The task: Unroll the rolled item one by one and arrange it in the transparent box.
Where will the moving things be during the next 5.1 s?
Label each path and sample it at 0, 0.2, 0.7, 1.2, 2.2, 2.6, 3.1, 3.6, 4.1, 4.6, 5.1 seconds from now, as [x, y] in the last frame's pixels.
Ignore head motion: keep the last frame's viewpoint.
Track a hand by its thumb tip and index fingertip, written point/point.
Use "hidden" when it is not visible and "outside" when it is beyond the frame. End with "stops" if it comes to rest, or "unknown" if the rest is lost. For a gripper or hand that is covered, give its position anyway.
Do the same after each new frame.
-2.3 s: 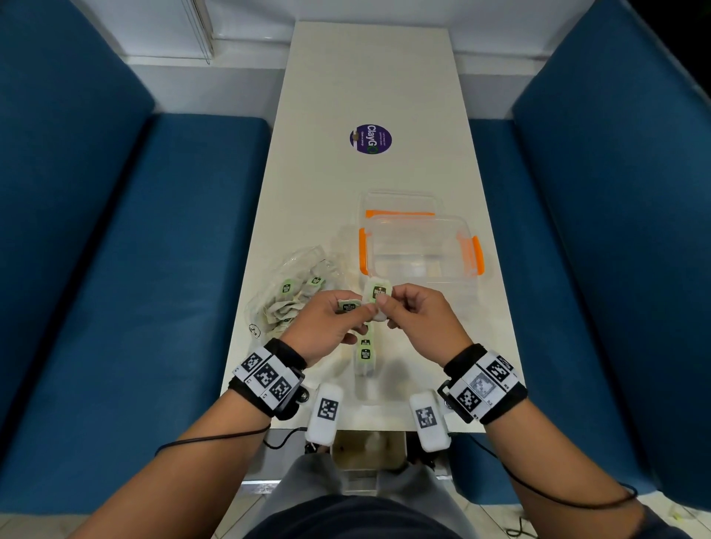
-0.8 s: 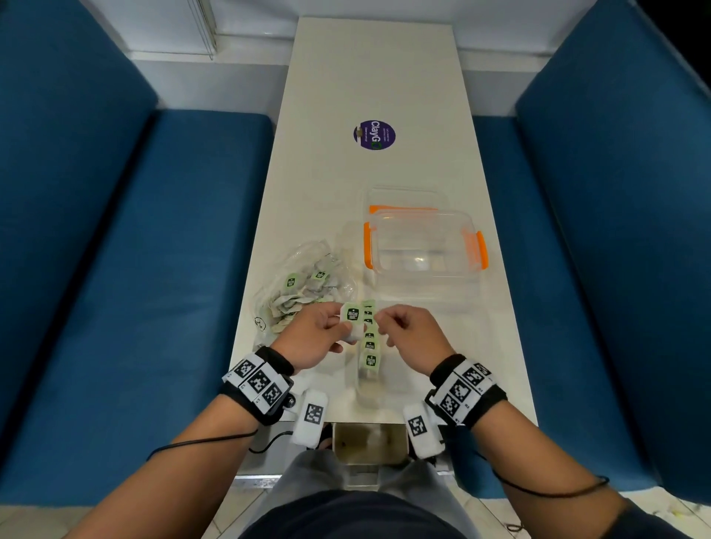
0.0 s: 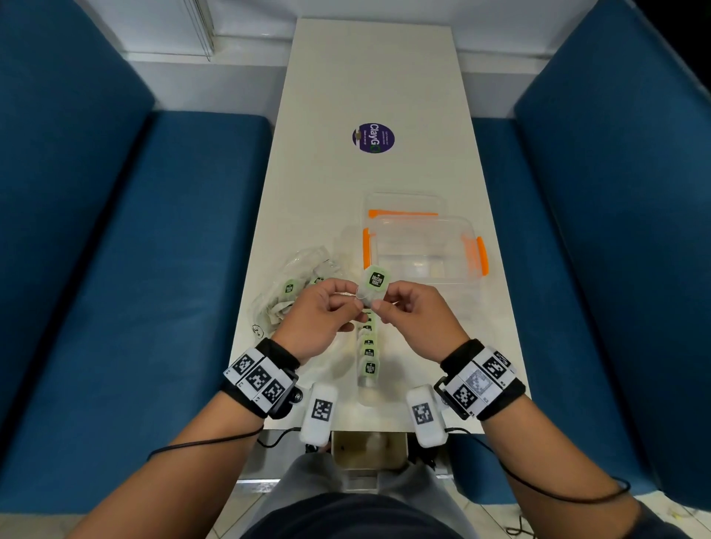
small green-labelled white sachet: [375, 283] [381, 281] [387, 285] [386, 287] [386, 291] [380, 288] [375, 366] [369, 379] stops
left hand: [359, 304]/[359, 294] [366, 298]/[366, 297] [364, 296]/[368, 300] [363, 297]/[367, 300] [378, 303]/[383, 303] [379, 306]/[381, 305] [333, 318]/[334, 311] [291, 331]/[293, 326] [254, 311]/[251, 312] stops
right hand: [374, 301]/[374, 305] [380, 298]/[384, 308] [389, 302]/[391, 310] [386, 304]/[382, 306] [388, 288]/[386, 289] [383, 291]/[382, 291] [379, 373]/[399, 385] [370, 389]/[388, 399] [320, 315]/[323, 305] [296, 314]/[288, 301] [312, 305]/[305, 310]

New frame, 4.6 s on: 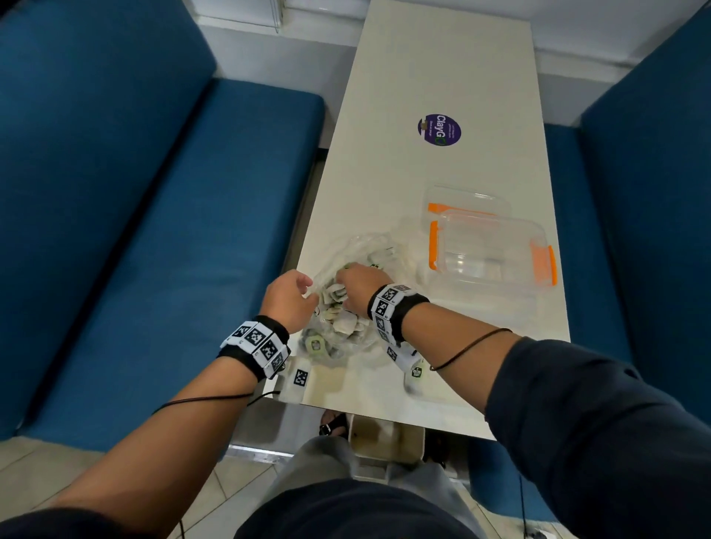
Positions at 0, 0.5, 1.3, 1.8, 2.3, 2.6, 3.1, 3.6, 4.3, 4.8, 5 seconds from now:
small green-labelled white sachet: hidden hidden hidden [371, 279] [381, 268] [389, 258] [398, 254] [435, 268] [477, 271] [495, 274] [499, 275]
small green-labelled white sachet: hidden hidden [361, 276] [356, 275] [340, 277] [352, 292] [372, 263] [407, 272] [448, 279] [462, 279] [471, 288]
small green-labelled white sachet: hidden hidden hidden [353, 301] [349, 297] [354, 306] [372, 294] [401, 305] [448, 314] [461, 316] [470, 323]
left hand: [315, 293]/[309, 284] [315, 292]/[309, 284] [353, 283]/[347, 273] [366, 282]/[371, 278] [343, 276]/[355, 263] [367, 271]/[374, 270] [397, 256]/[393, 264] [432, 269]/[433, 272] [474, 277]/[465, 273] [489, 283]/[476, 269] [512, 304]/[493, 287]
right hand: [351, 297]/[343, 283] [368, 291]/[360, 295] [379, 268]/[374, 263] [373, 263]/[368, 269] [394, 263]/[398, 261] [400, 267]/[408, 264] [404, 277]/[408, 275] [456, 269]/[455, 262] [501, 305]/[499, 302] [507, 294]/[511, 289] [510, 289]/[507, 294]

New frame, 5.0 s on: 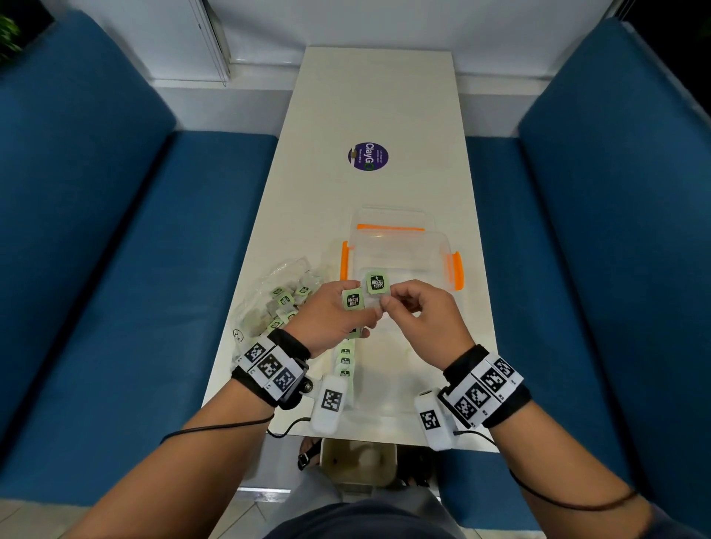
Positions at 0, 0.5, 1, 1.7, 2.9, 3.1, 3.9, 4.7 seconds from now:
small green-labelled white sachet: [377, 286] [377, 287] [377, 299] [382, 294] [382, 283] [388, 284] [393, 295] [398, 296]
small green-labelled white sachet: [353, 300] [350, 299] [356, 304] [356, 303] [358, 295] [356, 295] [362, 301] [369, 314]
left hand: [385, 311]/[379, 297] [379, 302]/[374, 295] [388, 310]/[378, 300] [381, 296]/[368, 286] [391, 298]/[387, 292] [387, 295]/[384, 293] [394, 315]/[383, 295] [398, 319]/[382, 300]
right hand: [387, 297]/[385, 302] [395, 308]/[392, 311] [391, 306]/[389, 309] [392, 313]/[388, 315] [397, 308]/[395, 309] [397, 310]/[396, 312] [398, 289]/[396, 298] [401, 293]/[409, 311]

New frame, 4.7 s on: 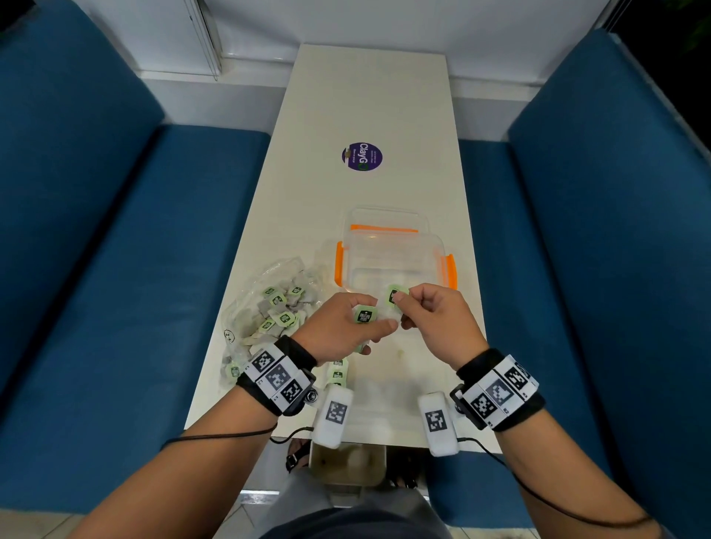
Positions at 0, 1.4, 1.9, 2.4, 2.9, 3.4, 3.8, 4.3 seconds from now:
small green-labelled white sachet: [394, 298] [382, 308] [376, 324] [357, 328] [355, 323] stops
small green-labelled white sachet: [364, 316] [347, 306] [323, 316] [316, 330] [334, 332] [354, 320] [353, 318] [367, 335]
left hand: [394, 321]/[378, 301] [374, 303]/[370, 309] [329, 318]/[338, 307] [313, 342]/[325, 320] [329, 338]/[335, 341] [347, 339]/[344, 340] [350, 337]/[348, 335] [321, 336]/[328, 328]
right hand: [397, 295]/[404, 313] [386, 324]/[387, 333] [377, 334]/[380, 341] [360, 339]/[362, 353] [360, 326]/[353, 332] [360, 320]/[356, 311] [354, 332]/[363, 340] [365, 348]/[373, 362]

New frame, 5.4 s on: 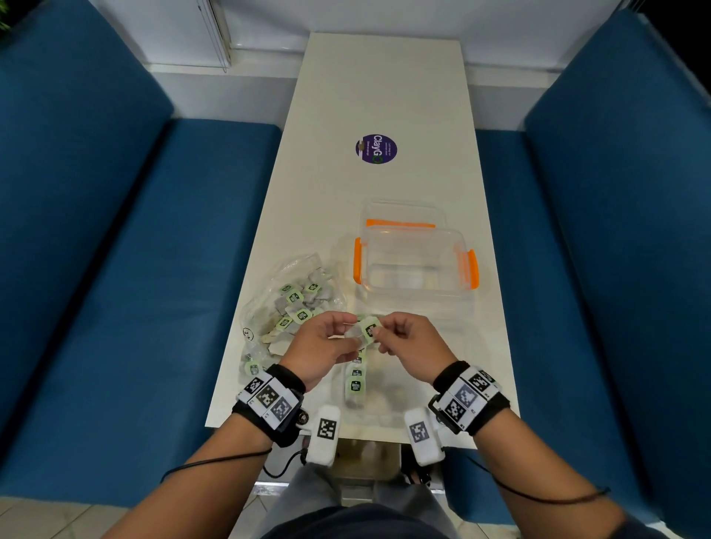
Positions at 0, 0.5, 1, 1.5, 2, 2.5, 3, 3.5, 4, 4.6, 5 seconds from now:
bunch of green-labelled sachets: hidden hidden hidden hidden hidden hidden [273, 321] [248, 296] [227, 294] stops
left hand: [360, 343]/[358, 324] [367, 333]/[369, 337] [354, 335]/[353, 330] [294, 336]/[297, 330] [251, 321]/[251, 322] [251, 319]/[242, 314] [264, 314]/[257, 294] [243, 306]/[261, 299] [245, 297]/[248, 298] [244, 295]/[244, 299] [241, 300]/[244, 296]
right hand: [373, 331]/[374, 335] [386, 312]/[383, 306] [386, 337]/[386, 345] [383, 350]/[387, 367] [339, 322]/[342, 327] [302, 315]/[309, 316] [290, 305]/[284, 307] [288, 306]/[298, 310] [292, 315]/[301, 319] [292, 301]/[298, 284] [294, 302]/[299, 300]

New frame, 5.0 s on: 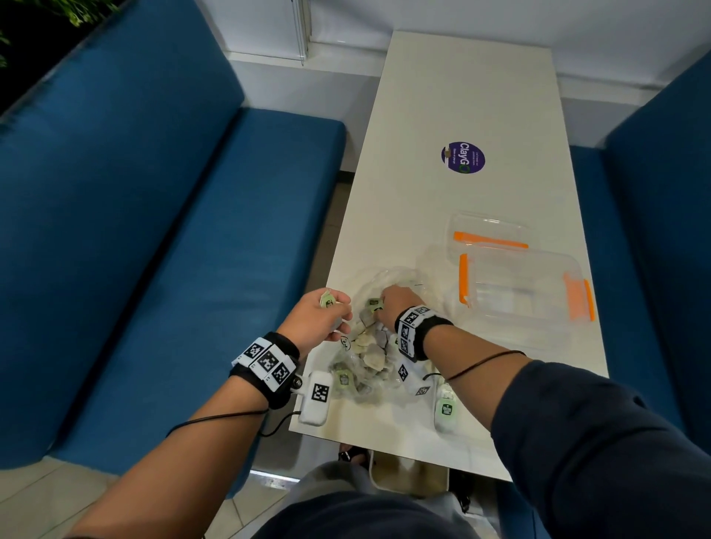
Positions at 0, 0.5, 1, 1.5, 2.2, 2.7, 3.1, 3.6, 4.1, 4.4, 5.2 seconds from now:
small green-labelled white sachet: [374, 307] [383, 300] [413, 296] [473, 316] [547, 324] [540, 331] [533, 326] [520, 328] [501, 348] [472, 372] hidden
bunch of green-labelled sachets: [329, 302] [340, 300] [396, 307] [457, 329] [484, 328] [503, 342] [502, 345] [497, 349] [457, 343] [445, 347] [452, 350]
left hand: [346, 308]/[349, 304] [367, 306]/[359, 299] [419, 321]/[421, 313] [475, 344]/[485, 329] [493, 342]/[496, 321] [537, 345]/[518, 332] [523, 336]/[509, 328] [513, 336]/[504, 334] [468, 327]/[461, 330] [456, 330]/[450, 330] [458, 336]/[455, 335]
right hand: [382, 312]/[386, 310] [388, 310]/[396, 305] [419, 312]/[440, 318] [482, 313]/[480, 319] [551, 321]/[548, 326] [544, 330]/[542, 330] [533, 356]/[545, 366] [525, 358]/[531, 351] [499, 372]/[508, 377] [471, 392]/[476, 388] [487, 357]/[482, 368]

